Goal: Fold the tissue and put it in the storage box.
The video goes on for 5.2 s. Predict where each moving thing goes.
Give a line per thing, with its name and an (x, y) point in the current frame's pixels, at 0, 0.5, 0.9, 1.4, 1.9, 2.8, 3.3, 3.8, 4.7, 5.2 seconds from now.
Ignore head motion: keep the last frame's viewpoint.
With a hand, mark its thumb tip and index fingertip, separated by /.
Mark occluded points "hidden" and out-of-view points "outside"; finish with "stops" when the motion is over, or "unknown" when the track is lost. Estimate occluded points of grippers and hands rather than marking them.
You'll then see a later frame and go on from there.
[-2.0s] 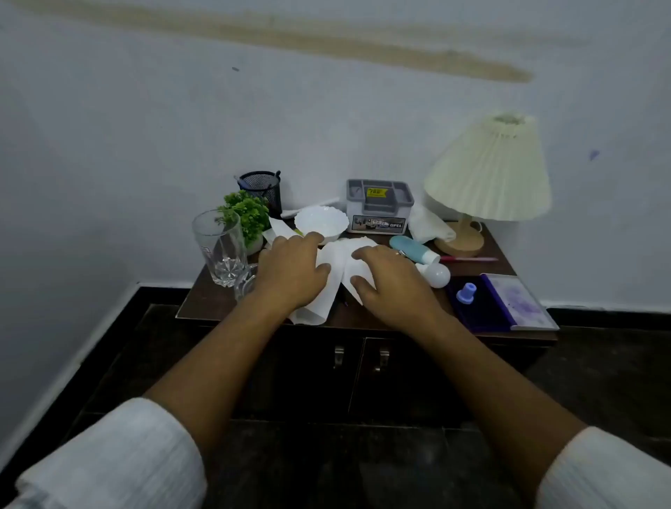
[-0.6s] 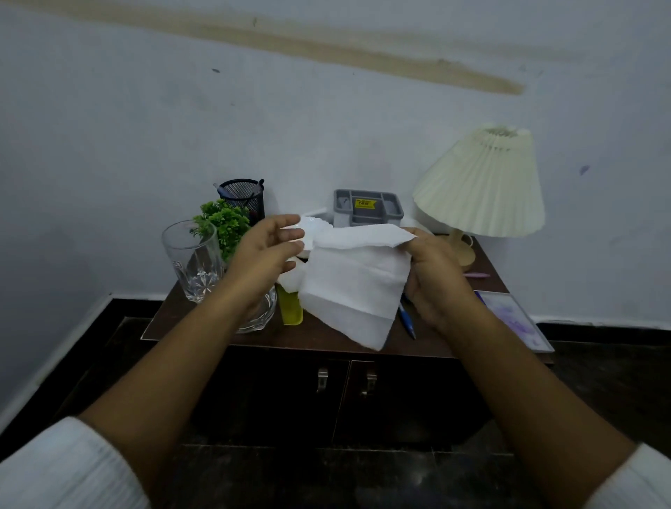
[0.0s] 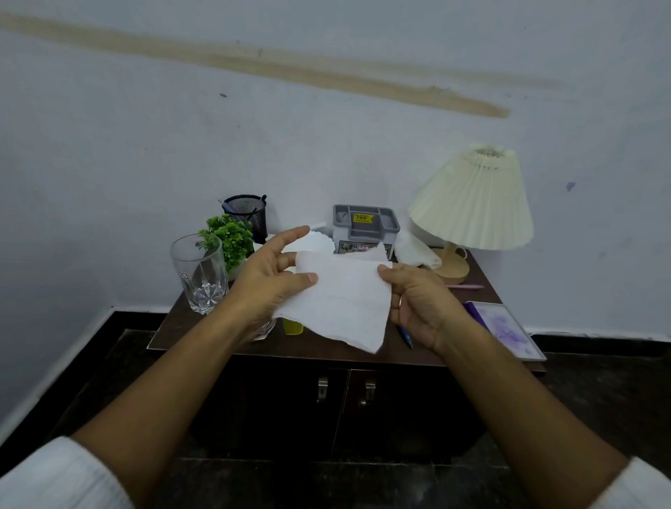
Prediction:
white paper tissue: (341, 297) (343, 255) (340, 258) (367, 279) (334, 308) (335, 278) (364, 273) (360, 207) (366, 149) (371, 152)
left hand: (314, 279)/(309, 235) (309, 263)/(301, 220) (307, 254)/(301, 211) (295, 269)/(312, 248) (326, 276)/(326, 272) (310, 263)/(310, 236) (318, 252)/(313, 260) (348, 249)/(349, 242) (350, 204)/(358, 184) (345, 209)/(359, 186)
right hand: (377, 269)/(367, 271) (379, 257)/(369, 243) (375, 262)/(366, 249) (406, 252)/(391, 243) (379, 253)/(369, 237) (373, 278)/(371, 258) (389, 264)/(391, 260) (368, 247)/(372, 244) (375, 219)/(377, 186) (371, 223)/(378, 186)

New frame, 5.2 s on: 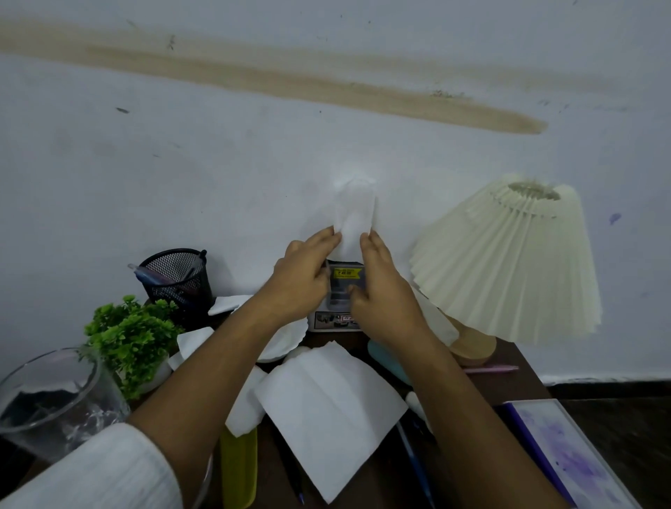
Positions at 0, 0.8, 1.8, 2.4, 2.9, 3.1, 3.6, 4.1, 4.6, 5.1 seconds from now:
white paper tissue: (353, 218) (350, 228) (319, 245) stops
white paper tissue: (437, 319) (437, 319) (437, 319) (437, 319) (437, 319) (408, 305) (408, 306) (357, 277) (315, 309) (314, 300)
gray plastic storage box: (341, 297) (341, 297) (350, 293) (332, 307) (324, 314) (339, 314) stops
left hand: (320, 266)/(338, 231) (328, 264)/(340, 256) (310, 273)/(312, 251) (294, 296)/(294, 274) (295, 287)/(299, 262) (336, 291)/(351, 275) (356, 316)/(378, 305) (335, 269)/(359, 296) (325, 289)/(342, 288) (310, 287)/(308, 293)
right hand: (358, 286)/(365, 232) (358, 277)/(362, 251) (350, 311)/(372, 268) (357, 321)/(366, 290) (369, 326)/(370, 297) (398, 342)/(401, 338) (429, 353)/(439, 379) (343, 331)/(336, 315) (347, 310)/(356, 299) (320, 328)/(336, 295)

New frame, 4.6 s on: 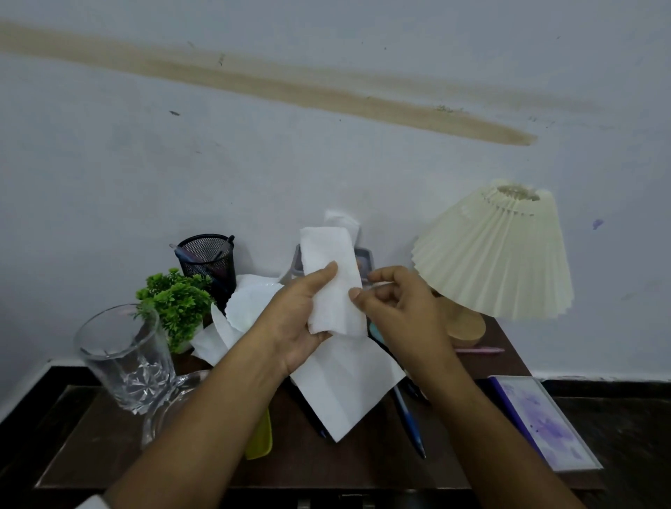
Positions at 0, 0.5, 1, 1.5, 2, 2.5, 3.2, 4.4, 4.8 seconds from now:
white paper tissue: (332, 279) (333, 271) (355, 273) (333, 272) (342, 279) (323, 276) (311, 296) (321, 268) (338, 256)
left hand: (339, 267)/(353, 268) (326, 266)/(324, 271) (321, 258)/(335, 263) (301, 255)/(314, 259) (312, 263)/(305, 251) (291, 255)/(299, 239) (317, 275)/(319, 276) (298, 270)/(312, 250) (319, 264)/(303, 219)
right hand: (357, 285)/(365, 278) (334, 297)/(347, 273) (363, 266)/(358, 259) (367, 265)/(362, 260) (359, 273)/(363, 256) (358, 283)/(358, 263) (323, 288)/(320, 284) (353, 264)/(361, 253) (347, 266)/(342, 255)

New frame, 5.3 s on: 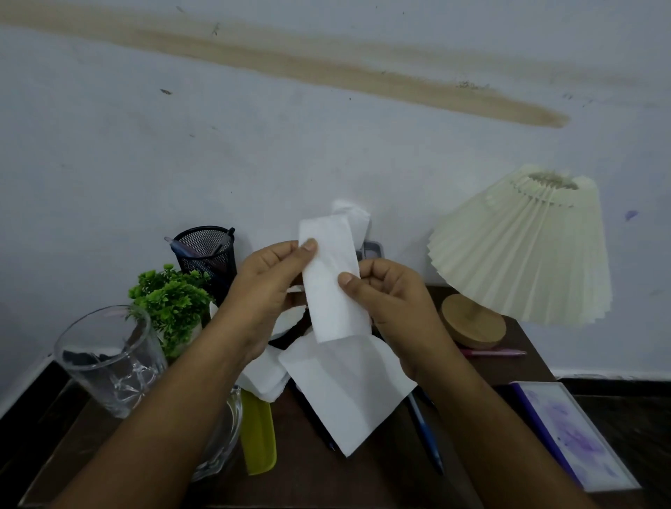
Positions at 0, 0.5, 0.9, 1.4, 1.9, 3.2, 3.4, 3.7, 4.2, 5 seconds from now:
white paper tissue: (333, 278) (313, 292) (359, 257) (411, 233) (380, 238) (397, 246) (398, 247) (397, 241) stops
left hand: (319, 251)/(330, 257) (308, 246)/(318, 252) (312, 237)/(315, 227) (315, 226)/(329, 223) (312, 229)/(325, 224) (314, 238)/(319, 241) (312, 238)/(319, 240) (304, 232)/(313, 241) (264, 219)/(284, 237) (169, 161)/(191, 173)
right hand: (343, 276)/(339, 277) (329, 299)/(339, 278) (361, 290)/(354, 256) (372, 281)/(387, 232) (338, 289)/(360, 253) (349, 296)/(370, 250) (350, 300)/(373, 252) (345, 297)/(355, 270) (296, 308)/(291, 285) (288, 260)/(286, 258)

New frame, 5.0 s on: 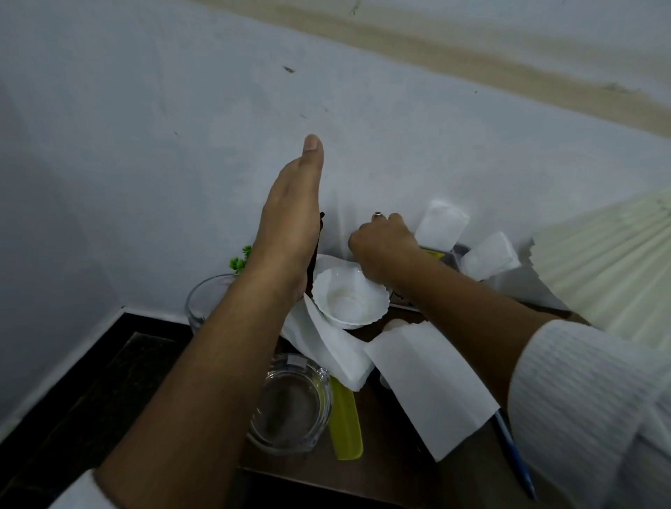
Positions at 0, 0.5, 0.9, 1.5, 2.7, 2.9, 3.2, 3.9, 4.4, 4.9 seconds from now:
white paper tissue: (335, 261) (401, 215) (458, 256) (473, 258) (466, 273) (466, 270) (461, 269) (457, 255) (456, 288) (449, 286)
left hand: (310, 139)/(310, 153) (380, 220)/(398, 176) (452, 255)/(457, 244) (441, 256)/(463, 241) (434, 312)/(440, 222) (447, 293)/(444, 224) (432, 263)/(452, 230) (425, 245)/(430, 238) (446, 256)/(448, 228) (442, 238)/(441, 243)
right hand: (372, 251)/(368, 249) (424, 199)/(415, 196) (461, 266)/(465, 241) (491, 261)/(512, 262) (479, 305)/(478, 234) (480, 299)/(466, 254) (470, 290)/(463, 252) (493, 259)/(509, 218) (470, 271)/(463, 274) (462, 278)/(453, 287)

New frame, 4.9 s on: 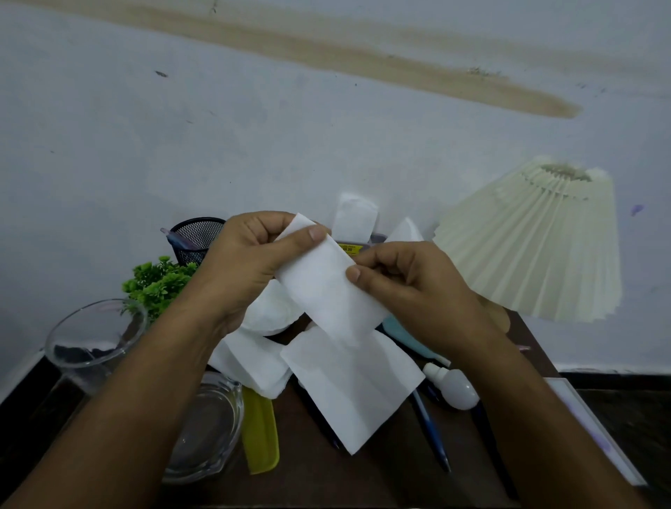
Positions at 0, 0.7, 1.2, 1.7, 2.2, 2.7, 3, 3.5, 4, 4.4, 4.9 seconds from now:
white paper tissue: (330, 280) (327, 286) (357, 208) (341, 212) (311, 217) (306, 221) (301, 230) stops
white paper tissue: (352, 383) (352, 383) (352, 383) (352, 383) (352, 383) (352, 383) (352, 383) (341, 387) (339, 332) (386, 281) (361, 299)
left hand: (320, 233)/(327, 237) (316, 230)/(330, 219) (290, 217)/(291, 206) (289, 204)/(309, 215) (295, 199)/(320, 217) (285, 199)/(306, 217) (282, 202)/(291, 217) (311, 237)/(331, 268) (304, 234)/(326, 260) (357, 284)/(361, 296) (338, 282)/(346, 287)
right hand: (352, 270)/(346, 280) (355, 286)/(338, 274) (361, 260)/(358, 225) (326, 252)/(333, 220) (310, 277)/(307, 241) (311, 283)/(302, 250) (327, 275)/(312, 247) (314, 369)/(329, 335) (352, 343)/(351, 336) (400, 283)/(390, 273) (376, 289)/(382, 283)

